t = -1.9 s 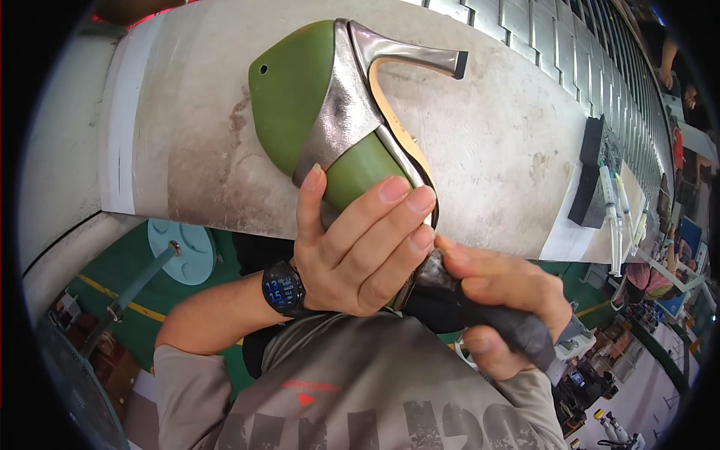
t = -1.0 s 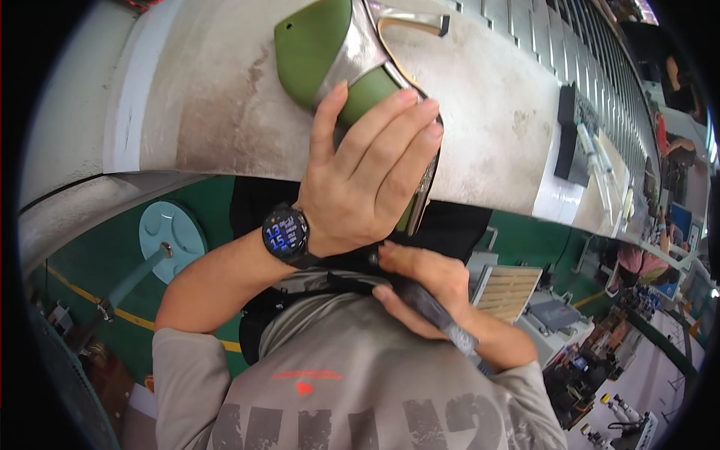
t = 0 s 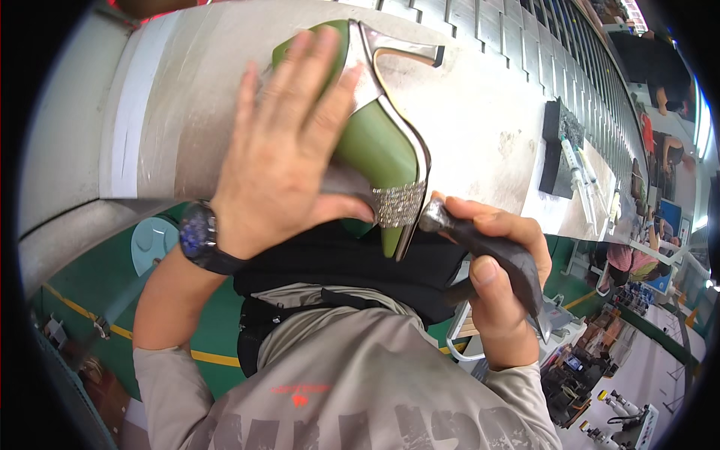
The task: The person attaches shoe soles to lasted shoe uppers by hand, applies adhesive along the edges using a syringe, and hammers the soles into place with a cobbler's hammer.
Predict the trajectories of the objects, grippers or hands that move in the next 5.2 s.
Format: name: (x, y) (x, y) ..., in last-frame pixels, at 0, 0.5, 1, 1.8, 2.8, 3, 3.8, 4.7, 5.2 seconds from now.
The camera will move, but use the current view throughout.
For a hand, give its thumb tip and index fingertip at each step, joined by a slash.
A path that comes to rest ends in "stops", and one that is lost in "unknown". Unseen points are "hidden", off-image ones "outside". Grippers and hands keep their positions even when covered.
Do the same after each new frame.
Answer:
silver high-heeled sandal on green last: (366, 124) (356, 117) (358, 112) (360, 125) (351, 129) (351, 127) (357, 130) (397, 174) (392, 170)
cobbler's hammer: (495, 253) (513, 141) (467, 70) (473, 73) (464, 67) (474, 75) (481, 86) (489, 128) (489, 128)
left hand: (354, 202)/(369, 77) (370, 191)/(345, 50) (382, 191)/(351, 56) (343, 132)/(362, 40) (338, 153)/(360, 39) (337, 160)/(361, 38) (341, 163)/(369, 35) (377, 200)/(420, 99) (370, 198)/(412, 98)
right hand: (474, 260)/(477, 218) (482, 139)/(464, 131) (433, 51)/(421, 65) (478, 16)/(450, 45) (477, 18)/(443, 34) (472, 17)/(440, 42) (480, 47)/(450, 73) (567, 210)/(573, 167) (593, 197)/(579, 159)

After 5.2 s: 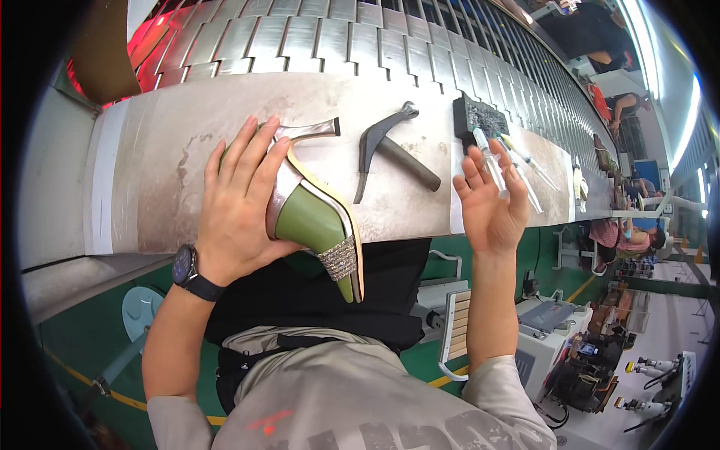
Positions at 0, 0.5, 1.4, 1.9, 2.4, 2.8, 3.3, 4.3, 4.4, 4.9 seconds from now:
silver high-heeled sandal on green last: (295, 205) (288, 206) hidden hidden hidden (298, 206) (318, 197) (335, 198) stops
glue syringe with green needle hub: (489, 161) (497, 174) (365, 229) (363, 229) (361, 228) (437, 223) (503, 156) (440, 333) stops
right hand: (516, 175)/(498, 145) (528, 191)/(498, 154) (424, 316)/(369, 228) (420, 309)/(373, 232) (423, 307)/(373, 232) (511, 288)/(440, 217) (535, 158)/(502, 142) (460, 433)/(443, 352) (458, 432)/(438, 348) (464, 423)/(442, 355)

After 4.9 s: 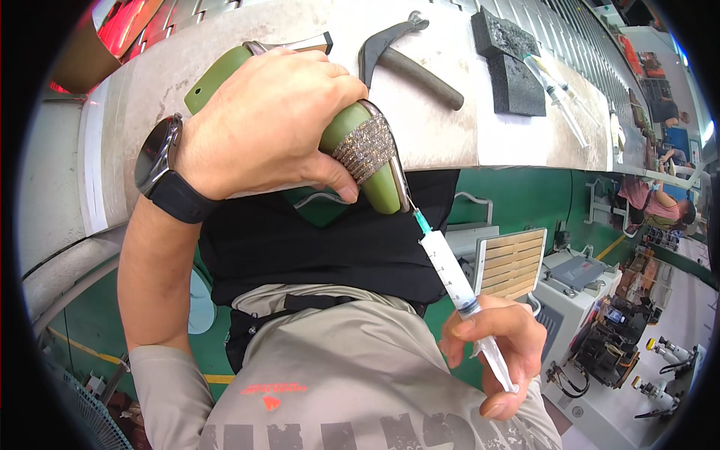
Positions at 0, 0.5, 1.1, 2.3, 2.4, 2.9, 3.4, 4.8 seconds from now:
silver high-heeled sandal on green last: (315, 121) (323, 113) (307, 128) (220, 130) (188, 109) (85, 120) (69, 132) (69, 132)
glue syringe with green needle hub: (461, 295) (474, 301) (546, 82) (562, 86) (562, 86) (564, 88) (390, 201) (412, 223)
left hand: (327, 182)/(357, 102) (332, 182)/(361, 99) (333, 189)/(355, 103) (157, 203)/(133, 113) (95, 163)/(106, 116) (54, 153)/(57, 154) (333, 143)/(363, 150) (357, 231)/(361, 202)
right hand: (483, 414)/(464, 323) (512, 415)/(476, 330) (574, 85)/(534, 69) (343, 102)/(323, 99) (339, 89)/(304, 99) (530, 67)/(531, 60) (367, 271)/(372, 248) (398, 239)/(406, 203)

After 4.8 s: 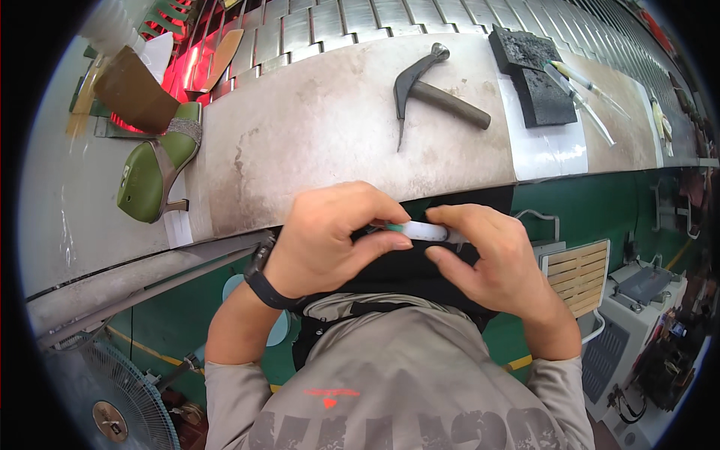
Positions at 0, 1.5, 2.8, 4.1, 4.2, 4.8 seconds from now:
glue syringe with green needle hub: (430, 232) (527, 181) (562, 110) (550, 90) stops
tan sole with heel: (221, 61) (221, 61) (221, 61) (221, 61) (221, 61) (226, 44)
left hand: (396, 241)/(397, 219) (303, 154)/(310, 154) (308, 185)/(310, 168) (345, 194)/(346, 147) (345, 196)/(345, 147) (215, 71)/(215, 92)
right hand: (433, 248)/(435, 218) (503, 182)/(507, 155) (567, 121)/(566, 99) (249, 152)/(267, 88) (247, 136)/(265, 78) (309, 55)/(319, 62)

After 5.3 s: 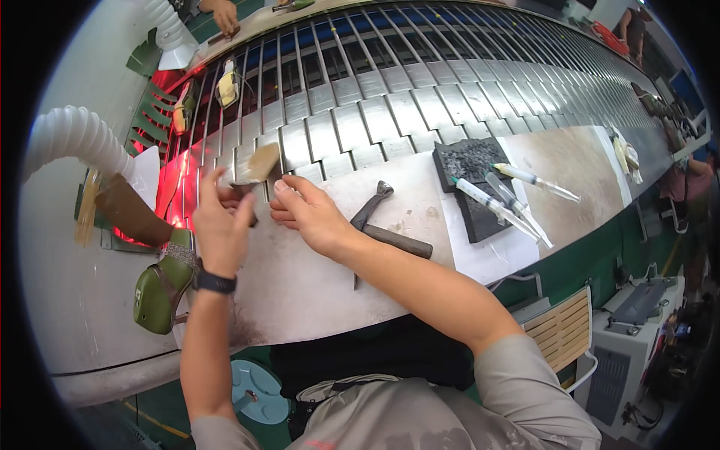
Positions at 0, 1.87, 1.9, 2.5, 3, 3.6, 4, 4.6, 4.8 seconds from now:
tan sole with heel: (254, 171) (276, 192) (279, 190) (304, 251) stops
sandal upper on green last: (228, 85) (196, 122) (192, 136) (226, 292) (222, 315) (226, 369) (212, 363) (207, 320) (228, 301)
left hand: (248, 200)/(227, 172) (184, 123)/(195, 116) (180, 147)/(190, 137) (238, 344)/(208, 322) (192, 357)/(194, 339) (201, 373)/(200, 352) (167, 358)/(175, 342) (130, 294)/(161, 288) (215, 376)/(204, 334)
right hand: (276, 193)/(282, 182) (296, 204)/(292, 196) (294, 204)/(296, 190) (269, 281)/(280, 269) (265, 256)/(281, 258) (209, 379)/(192, 376) (301, 206)/(330, 202) (234, 359)/(188, 276) (244, 363)/(219, 269)

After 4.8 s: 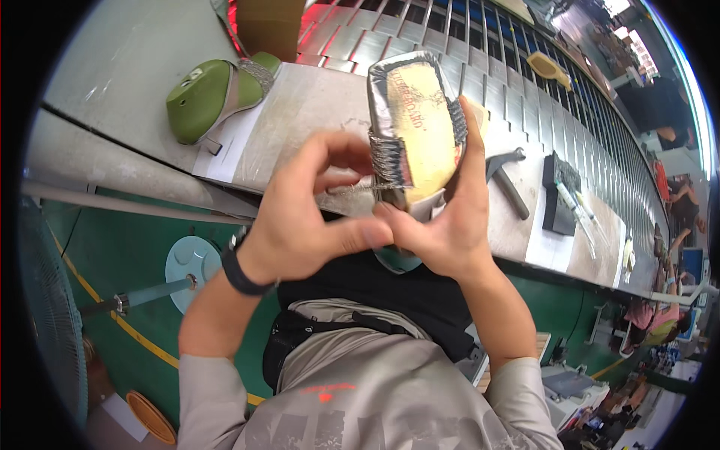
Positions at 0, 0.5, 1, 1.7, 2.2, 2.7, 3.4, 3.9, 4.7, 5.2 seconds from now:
sandal upper on green last: (414, 135) (430, 274) (429, 285) (434, 307) (449, 310) (451, 303) (448, 297) (455, 292) (394, 178) (332, 103)
left hand: (373, 199)/(367, 145) (401, 255)/(395, 253) (406, 254)/(400, 255) (419, 269)/(412, 243) (450, 325)/(435, 260) (454, 332)/(445, 251) (452, 335)/(450, 237) (453, 336)/(457, 237) (413, 219)/(401, 154) (347, 113)/(337, 70)
right hand: (384, 209)/(462, 103) (472, 267)/(419, 232) (474, 262)/(415, 248) (463, 272)/(406, 275) (472, 289)/(437, 272) (479, 289)/(455, 258) (486, 298)/(447, 269) (495, 307)/(450, 275) (445, 179)/(407, 163) (467, 113)/(456, 89)

